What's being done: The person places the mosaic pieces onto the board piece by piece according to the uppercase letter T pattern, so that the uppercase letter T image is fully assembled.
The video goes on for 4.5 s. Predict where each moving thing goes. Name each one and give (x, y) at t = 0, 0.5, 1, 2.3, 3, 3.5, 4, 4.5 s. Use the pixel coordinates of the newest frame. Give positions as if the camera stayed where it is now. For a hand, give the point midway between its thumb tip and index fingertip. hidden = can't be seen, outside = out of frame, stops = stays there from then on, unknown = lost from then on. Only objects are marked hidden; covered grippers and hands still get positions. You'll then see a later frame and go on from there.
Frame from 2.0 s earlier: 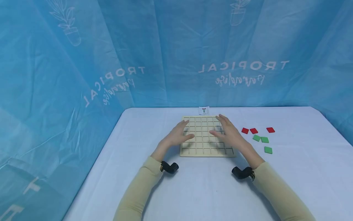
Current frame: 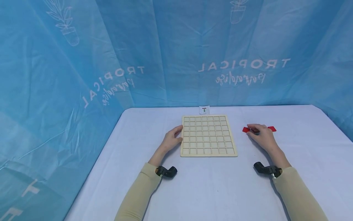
red square mosaic tile: (246, 130) (246, 127) (238, 114) (199, 120) (198, 123) stops
right hand: (243, 129) (244, 125) (235, 113) (196, 119) (195, 121) (195, 120) (215, 108) (254, 114)

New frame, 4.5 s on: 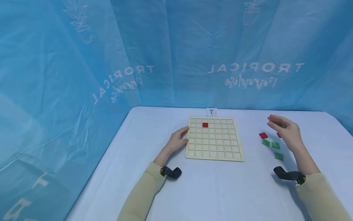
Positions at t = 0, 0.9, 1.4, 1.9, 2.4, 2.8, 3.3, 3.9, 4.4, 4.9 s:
red square mosaic tile: (263, 135) (264, 135) (261, 134) (265, 128) (252, 116) (230, 114) (214, 121) (212, 125) stops
right hand: (264, 119) (259, 133) (258, 132) (261, 128) (249, 115) (227, 113) (210, 119) (209, 123) (208, 123) (214, 114)

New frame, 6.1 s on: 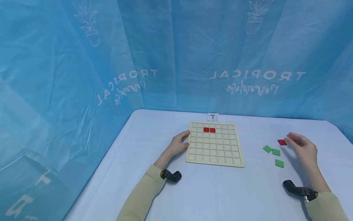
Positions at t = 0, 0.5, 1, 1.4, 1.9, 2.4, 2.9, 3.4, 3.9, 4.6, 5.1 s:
red square mosaic tile: (282, 142) (282, 142) (281, 142) (281, 142) (282, 140) (266, 124) (235, 116) (224, 119) (221, 124) (219, 130) (219, 130)
right hand: (283, 136) (279, 141) (279, 141) (278, 141) (279, 139) (262, 122) (232, 115) (220, 117) (217, 123) (215, 129) (219, 121)

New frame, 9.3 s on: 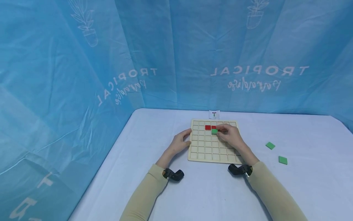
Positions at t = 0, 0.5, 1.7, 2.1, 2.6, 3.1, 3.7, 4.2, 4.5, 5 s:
green square mosaic tile: (270, 145) (270, 145) (270, 145) (270, 145) (270, 145) (272, 144) (253, 128) (224, 127) (217, 128) (215, 134)
right hand: (213, 130) (212, 130) (268, 131) (271, 139) (267, 143) (269, 142) (249, 127) (221, 125) (214, 126) (212, 133)

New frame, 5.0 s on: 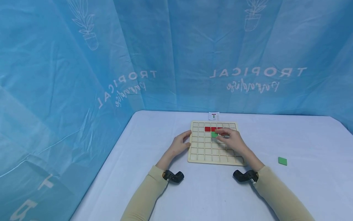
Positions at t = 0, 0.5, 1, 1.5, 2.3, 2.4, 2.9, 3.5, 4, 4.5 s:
green square mosaic tile: (282, 161) (282, 161) (282, 161) (282, 161) (282, 161) (282, 161) (282, 161) (281, 146) (239, 130) (218, 136)
right hand: (211, 134) (211, 137) (211, 138) (212, 135) (273, 139) (277, 144) (278, 159) (277, 145) (235, 129) (214, 135)

